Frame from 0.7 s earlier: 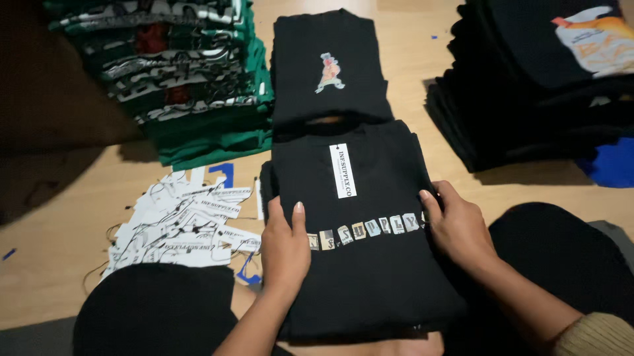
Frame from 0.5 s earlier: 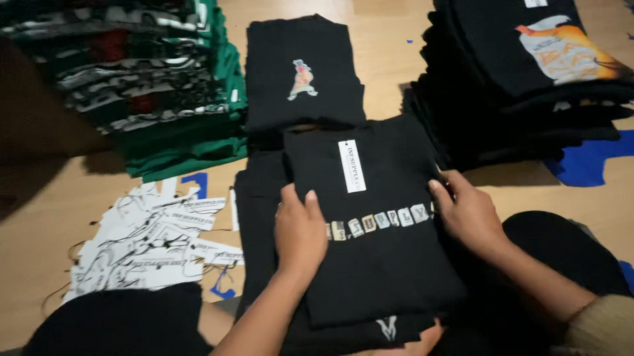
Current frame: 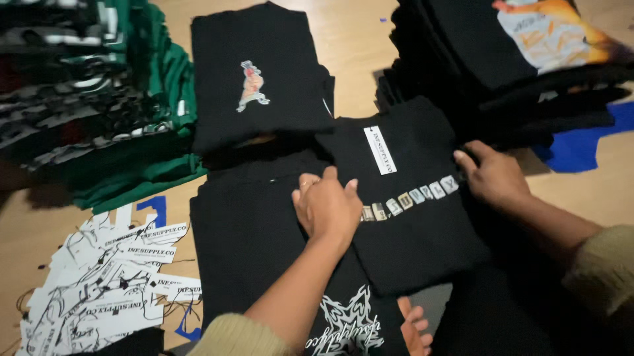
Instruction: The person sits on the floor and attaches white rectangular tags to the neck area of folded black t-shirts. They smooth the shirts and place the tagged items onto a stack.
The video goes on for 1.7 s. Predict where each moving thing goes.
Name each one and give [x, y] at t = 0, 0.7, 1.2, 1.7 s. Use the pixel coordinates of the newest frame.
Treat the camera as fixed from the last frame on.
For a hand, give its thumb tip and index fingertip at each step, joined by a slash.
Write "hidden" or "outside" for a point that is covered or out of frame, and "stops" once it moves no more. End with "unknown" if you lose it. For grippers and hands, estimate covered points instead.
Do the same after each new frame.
folded black t-shirt with collage lettering and white tag: [406, 200] [415, 206] [414, 200] [418, 195]
left hand: [353, 182]/[336, 175] [378, 204]/[359, 179] [375, 191]/[361, 172] [401, 215]/[367, 185]
right hand: [457, 154]/[463, 149] [458, 156]/[459, 162] [465, 147]/[467, 149] [408, 203]/[422, 177]

